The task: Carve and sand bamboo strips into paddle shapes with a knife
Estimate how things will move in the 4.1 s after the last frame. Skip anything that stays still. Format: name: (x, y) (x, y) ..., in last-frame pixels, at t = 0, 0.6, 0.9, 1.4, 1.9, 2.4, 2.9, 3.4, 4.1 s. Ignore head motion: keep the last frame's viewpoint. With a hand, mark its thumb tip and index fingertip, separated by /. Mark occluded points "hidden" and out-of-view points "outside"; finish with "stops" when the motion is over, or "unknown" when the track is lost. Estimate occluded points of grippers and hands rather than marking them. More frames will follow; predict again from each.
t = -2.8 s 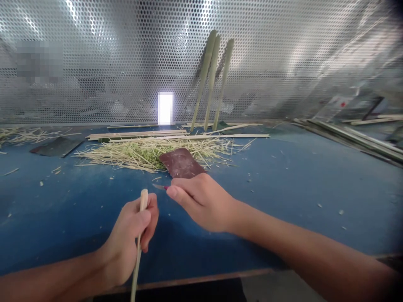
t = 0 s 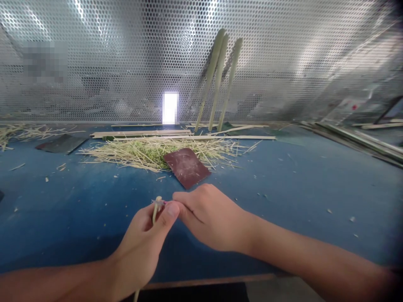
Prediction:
green bamboo strip with carved tip: (155, 216) (153, 218) (158, 221) (163, 212) (161, 208) (161, 216) (155, 203) (154, 208) (154, 208)
small knife with magenta handle: (164, 203) (172, 192) (170, 202) (172, 200) (176, 173) (175, 173) (172, 183) (168, 198) (167, 196)
left hand: (180, 203)/(162, 227) (170, 199)/(157, 237) (186, 211)/(169, 231) (178, 200)/(173, 221) (176, 194)/(165, 231) (193, 222)/(168, 235) (179, 196)/(161, 218) (181, 199)/(166, 215) (180, 201)/(163, 217)
right hand: (171, 202)/(188, 218) (175, 194)/(193, 204) (174, 199)/(195, 216) (183, 202)/(195, 214) (179, 171)/(194, 191) (178, 171)/(194, 189) (173, 182)/(190, 196) (170, 197)/(184, 207) (167, 192)/(183, 205)

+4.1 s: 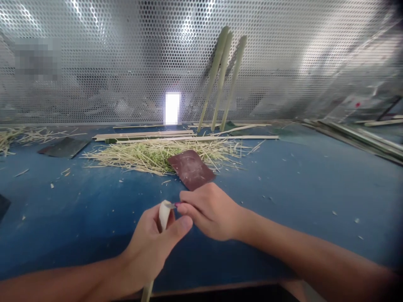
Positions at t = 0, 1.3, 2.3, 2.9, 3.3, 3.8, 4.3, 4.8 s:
green bamboo strip with carved tip: (164, 218) (171, 200) (163, 203) (164, 202) (166, 202) (154, 194) (158, 196) (157, 196)
small knife with magenta handle: (176, 206) (180, 194) (173, 194) (177, 182) (180, 195) (163, 189) (168, 190) (166, 187)
left hand: (191, 212)/(173, 226) (196, 191)/(182, 210) (190, 191)/(172, 215) (191, 196)/(170, 214) (193, 193)/(173, 214) (177, 182)/(161, 206) (185, 190)/(168, 207) (182, 186)/(172, 214)
right hand: (177, 203)/(193, 214) (183, 194)/(198, 206) (178, 197)/(187, 206) (177, 181)/(188, 197) (178, 174)/(194, 201) (161, 184)/(170, 194) (168, 183)/(173, 190) (172, 171)/(178, 192)

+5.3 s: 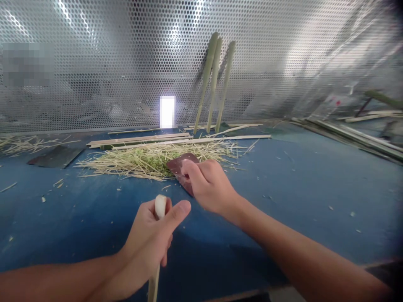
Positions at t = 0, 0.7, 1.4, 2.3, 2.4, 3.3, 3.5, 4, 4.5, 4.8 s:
small knife with magenta handle: (186, 177) (174, 192) (174, 198) (181, 176) (181, 178) (177, 201) (175, 200) (183, 186) (176, 200) (177, 204)
left hand: (189, 199)/(167, 225) (186, 195)/(169, 222) (188, 192)/(173, 221) (186, 193)/(168, 217) (184, 192)/(170, 217) (199, 204)/(185, 218) (189, 199)/(184, 218) (186, 199)/(172, 236) (182, 203)/(179, 230) (184, 200)/(183, 229)
right hand: (185, 162)/(194, 182) (173, 189)/(186, 202) (177, 197)/(191, 207) (182, 174)/(192, 186) (180, 177)/(188, 187) (180, 203)/(189, 214) (180, 203)/(190, 215) (183, 186)/(196, 203) (180, 204)/(190, 218) (181, 205)/(191, 217)

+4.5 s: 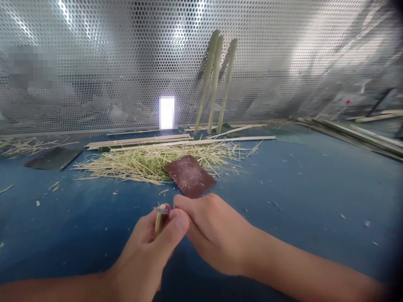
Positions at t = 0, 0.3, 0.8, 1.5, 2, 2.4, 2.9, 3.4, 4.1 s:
small knife with magenta handle: (169, 209) (171, 212) (172, 215) (176, 196) (170, 207) (181, 194) (174, 215) (171, 213) (178, 206)
left hand: (176, 212)/(173, 241) (178, 210)/(177, 240) (185, 217)/(167, 258) (193, 225)/(167, 241) (184, 220)/(167, 246) (175, 216)/(169, 245) (182, 215)/(170, 237) (188, 212)/(172, 239) (183, 214)/(175, 245)
right hand: (173, 214)/(185, 229) (175, 214)/(185, 228) (182, 214)/(191, 221) (175, 194)/(190, 212) (170, 207)/(184, 219) (179, 195)/(195, 212) (175, 213)/(194, 226) (173, 212)/(190, 226) (175, 192)/(197, 215)

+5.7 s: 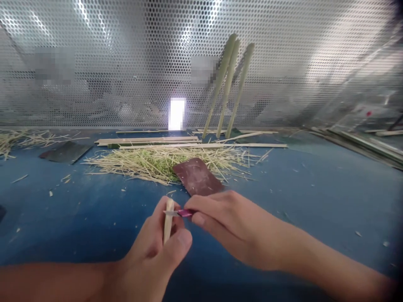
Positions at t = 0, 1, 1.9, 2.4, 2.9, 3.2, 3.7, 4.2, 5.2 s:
green bamboo strip with carved tip: hidden (173, 210) (177, 211) (181, 213) (180, 209) (180, 215) (177, 241) (181, 217) (175, 216)
small knife with magenta handle: (183, 213) (180, 199) (187, 200) (189, 198) (190, 200) (190, 195) (195, 190) (192, 206) (192, 183)
right hand: (191, 213)/(197, 230) (189, 200)/(195, 210) (195, 201)/(206, 213) (198, 199)/(207, 209) (199, 201)/(210, 213) (199, 195)/(209, 206) (203, 188)/(210, 205) (198, 203)/(208, 215) (199, 187)/(206, 197)

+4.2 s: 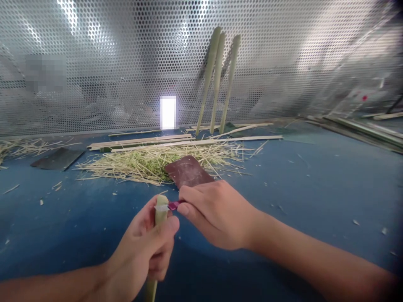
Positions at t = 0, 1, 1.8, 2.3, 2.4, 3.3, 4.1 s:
small knife with magenta handle: (174, 206) (175, 182) (173, 205) (174, 199) (174, 198) (163, 201) (179, 197)
left hand: (180, 208)/(166, 222) (183, 202)/(158, 239) (185, 199)/(166, 230) (181, 199)/(168, 230) (181, 199)/(165, 234) (186, 229)/(164, 250) (181, 222)/(161, 261)
right hand: (178, 203)/(191, 214) (180, 186)/(190, 195) (175, 202)/(194, 213) (176, 199)/(191, 204) (177, 194)/(193, 200) (162, 191)/(180, 206) (174, 182)/(191, 203)

